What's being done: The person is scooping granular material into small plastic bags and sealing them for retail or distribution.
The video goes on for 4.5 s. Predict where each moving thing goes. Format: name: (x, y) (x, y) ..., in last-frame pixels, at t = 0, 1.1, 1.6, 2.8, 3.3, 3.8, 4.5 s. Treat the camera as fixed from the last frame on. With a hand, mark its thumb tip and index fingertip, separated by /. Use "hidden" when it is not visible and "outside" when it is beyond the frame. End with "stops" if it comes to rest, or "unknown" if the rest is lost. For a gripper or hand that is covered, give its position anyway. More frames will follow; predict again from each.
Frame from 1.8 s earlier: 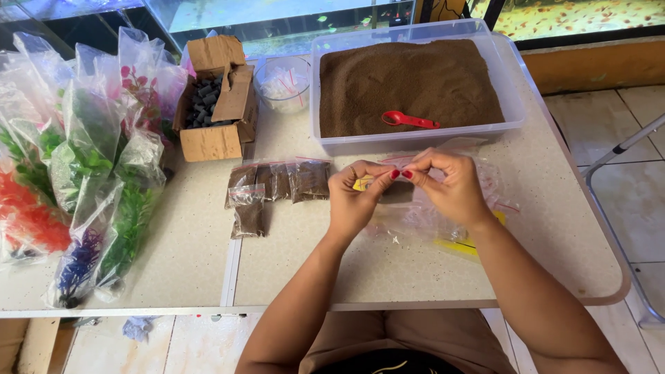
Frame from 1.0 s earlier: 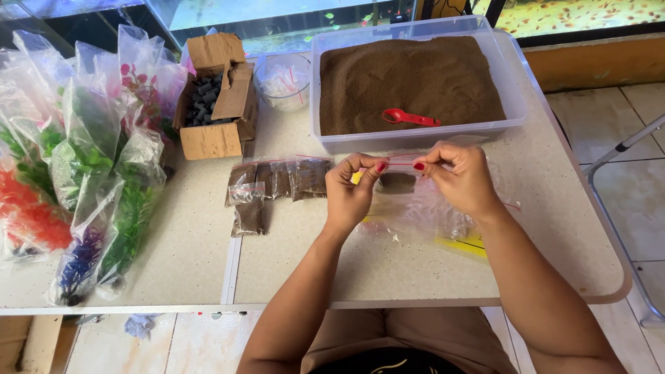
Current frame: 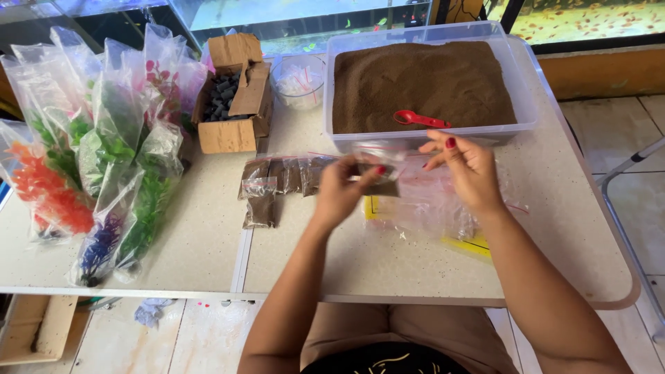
small zip bag filled with brown granules: (378, 179) (286, 213) hidden (283, 207) stops
small clear zip bag: hidden hidden hidden (434, 164) (394, 173) (422, 171) (409, 160)
small clear zip bag: hidden hidden hidden (450, 185) (440, 192) (430, 212) (430, 212)
left hand: (384, 171)/(378, 163) (299, 202)/(267, 173) (318, 209)/(282, 177) (402, 184)/(408, 169) (374, 139)/(371, 142) (402, 179)/(404, 176) (388, 146)/(389, 147)
right hand: (447, 139)/(428, 133) (445, 141)/(436, 135) (420, 186)/(420, 174) (455, 136)/(456, 145) (446, 162)/(450, 141) (438, 180)/(440, 161) (426, 178)/(421, 172)

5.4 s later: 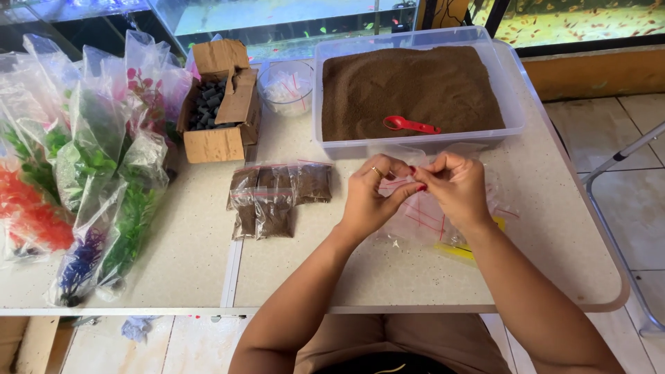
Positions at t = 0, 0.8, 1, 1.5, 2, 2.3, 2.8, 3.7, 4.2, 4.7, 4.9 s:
small clear zip bag: (405, 171) (417, 166) (417, 160) (415, 157) (408, 153) (411, 158) (415, 153) (405, 148) (407, 176) (407, 180) (400, 179)
left hand: (422, 186)/(408, 174) (413, 178)/(411, 172) (407, 173)/(406, 171) (404, 173)/(404, 172) (399, 170)/(401, 171) (404, 173)/(402, 177) (400, 171)/(399, 167) (397, 171)/(398, 173) (421, 215)/(412, 140) (422, 205)/(413, 155) (416, 199)/(408, 156)
right hand: (410, 171)/(428, 175) (413, 169)/(423, 172) (410, 169)/(418, 172) (414, 169)/(418, 173) (411, 167)/(410, 177) (415, 170)/(418, 184) (429, 165)/(434, 157) (425, 166)/(411, 161) (416, 184)/(401, 172) (421, 184)/(405, 181) (412, 185)/(400, 170)

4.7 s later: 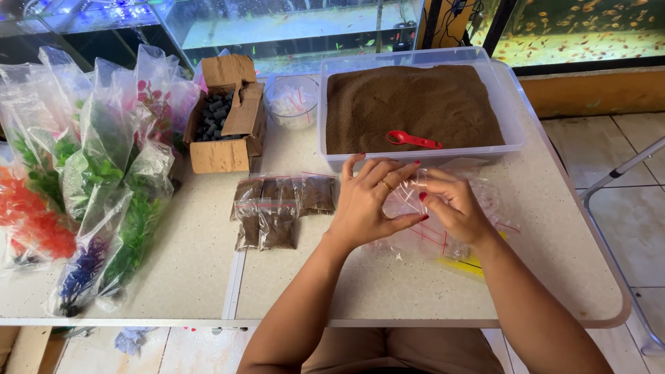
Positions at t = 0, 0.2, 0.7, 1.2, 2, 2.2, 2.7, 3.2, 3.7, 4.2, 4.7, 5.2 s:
small clear zip bag: (409, 193) (403, 192) (399, 176) (384, 161) (377, 106) (371, 103) (369, 105) (381, 112) (386, 117) (388, 120) (388, 118) (385, 115)
red plastic scoop: (412, 139) (412, 139) (412, 139) (412, 139) (413, 141) (416, 129) (467, 92) (450, 123) (436, 129) (440, 103) (406, 108) (448, 85)
left hand: (425, 218)/(416, 169) (418, 212)/(411, 169) (412, 197)/(400, 158) (396, 173)/(385, 145) (386, 117)/(373, 87) (381, 116)/(364, 85) (379, 116)/(362, 87) (391, 126)/(381, 93) (396, 133)/(387, 102) (399, 137)/(390, 106) (403, 131)/(393, 101) (397, 125)/(389, 97)
right hand: (423, 197)/(407, 194) (415, 198)/(403, 183) (414, 190)/(409, 189) (432, 162)/(431, 150) (433, 143)/(431, 144) (437, 128)/(435, 127) (479, 95)/(474, 89) (470, 114)/(461, 114) (455, 122)/(447, 120) (469, 96)/(459, 92) (427, 92)/(421, 91) (471, 77)/(466, 74)

